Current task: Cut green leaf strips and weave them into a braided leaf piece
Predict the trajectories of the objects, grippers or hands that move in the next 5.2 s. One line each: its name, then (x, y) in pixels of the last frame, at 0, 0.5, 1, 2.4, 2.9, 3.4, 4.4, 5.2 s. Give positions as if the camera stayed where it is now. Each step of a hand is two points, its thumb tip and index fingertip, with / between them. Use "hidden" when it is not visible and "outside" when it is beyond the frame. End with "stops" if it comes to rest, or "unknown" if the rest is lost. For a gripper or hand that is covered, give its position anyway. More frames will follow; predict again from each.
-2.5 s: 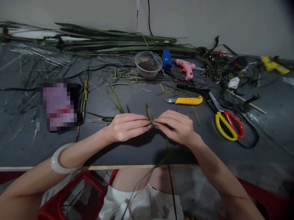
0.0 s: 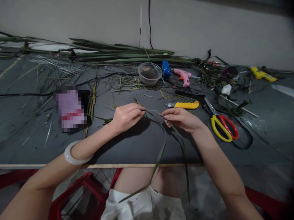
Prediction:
braided green leaf piece with trailing strips: (147, 111) (148, 109) (150, 112) (147, 110) (146, 110) (143, 106) (147, 110) (145, 111)
left hand: (145, 113)/(143, 116) (146, 112)/(144, 115) (147, 115)/(145, 117) (147, 111)/(144, 112) (145, 109)/(141, 110) (145, 107)/(140, 108) (148, 110)/(140, 110) (148, 107)/(141, 110)
right hand: (165, 119)/(162, 116) (162, 111)/(166, 110) (151, 115)/(151, 107) (150, 112)/(149, 112) (150, 116)/(145, 114) (151, 116)/(141, 102) (153, 114)/(146, 110) (147, 114)/(146, 114)

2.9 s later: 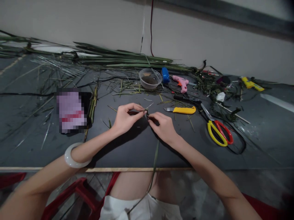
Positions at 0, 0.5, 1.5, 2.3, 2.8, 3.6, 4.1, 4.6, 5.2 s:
right hand: (150, 120)/(146, 118) (151, 120)/(142, 106) (154, 118)/(147, 114) (148, 118)/(147, 118) (148, 117)/(149, 118) (148, 116)/(146, 117) (148, 117)/(145, 118) (150, 116)/(146, 117) (149, 115)/(148, 116)

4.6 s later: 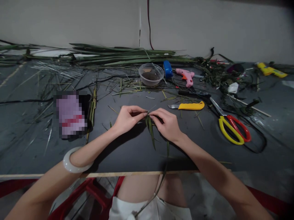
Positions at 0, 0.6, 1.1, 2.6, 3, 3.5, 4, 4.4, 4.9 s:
left hand: (150, 115)/(147, 114) (150, 117)/(148, 116) (150, 117)/(147, 116) (145, 108)/(141, 108) (147, 109)/(142, 108) (150, 111)/(143, 110) stops
right hand: (152, 116)/(148, 117) (151, 115)/(151, 116) (151, 121)/(151, 114) (165, 88)/(160, 91) (152, 101)/(153, 100) (148, 113)/(148, 109) (153, 107)/(153, 100) (151, 112)/(147, 103) (150, 119)/(149, 117)

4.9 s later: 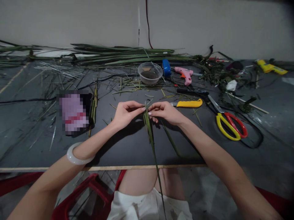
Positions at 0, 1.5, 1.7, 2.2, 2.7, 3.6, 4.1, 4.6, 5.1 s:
braided green leaf piece with trailing strips: (147, 110) (145, 112) (145, 113) (146, 115) (149, 113) (155, 110) (155, 110) (155, 111) (157, 113)
left hand: (148, 109)/(144, 108) (147, 107)/(144, 106) (147, 107)/(145, 107) (148, 110)/(146, 107) (151, 107)/(150, 104) (157, 108)/(153, 107) (158, 107)/(153, 106) (157, 109)/(152, 107) (158, 113)/(155, 111)
right hand: (148, 116)/(148, 114) (148, 125)/(151, 125) (149, 127)/(152, 126) (148, 120)/(147, 119) (151, 123)/(150, 122) (156, 102)/(159, 103) (166, 94)/(169, 96) (170, 94)/(170, 94) (157, 115)/(157, 113)

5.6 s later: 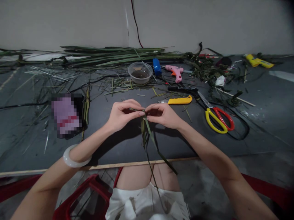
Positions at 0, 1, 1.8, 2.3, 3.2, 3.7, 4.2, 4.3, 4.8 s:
left hand: (146, 114)/(144, 112) (145, 118)/(143, 115) (145, 122)/(146, 125) (143, 120)/(144, 120) (144, 120)/(145, 120) (140, 114)/(140, 114) (141, 115)/(140, 114) stops
right hand: (145, 119)/(143, 116) (150, 119)/(145, 118) (150, 119)/(147, 120) (151, 123)/(145, 123) (148, 121)/(147, 122) (170, 118)/(172, 117) (144, 114)/(147, 114) (143, 114)/(144, 115) (146, 113)/(146, 103)

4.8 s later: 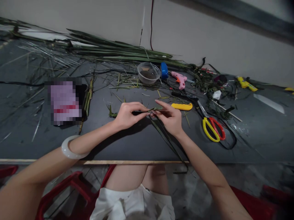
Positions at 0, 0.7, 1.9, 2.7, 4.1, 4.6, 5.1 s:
right hand: (154, 112)/(154, 103) (164, 109)/(171, 106) (151, 111)/(150, 114) (151, 112)/(148, 111) (148, 115)/(147, 115) (151, 112)/(148, 113) (151, 113)/(150, 114)

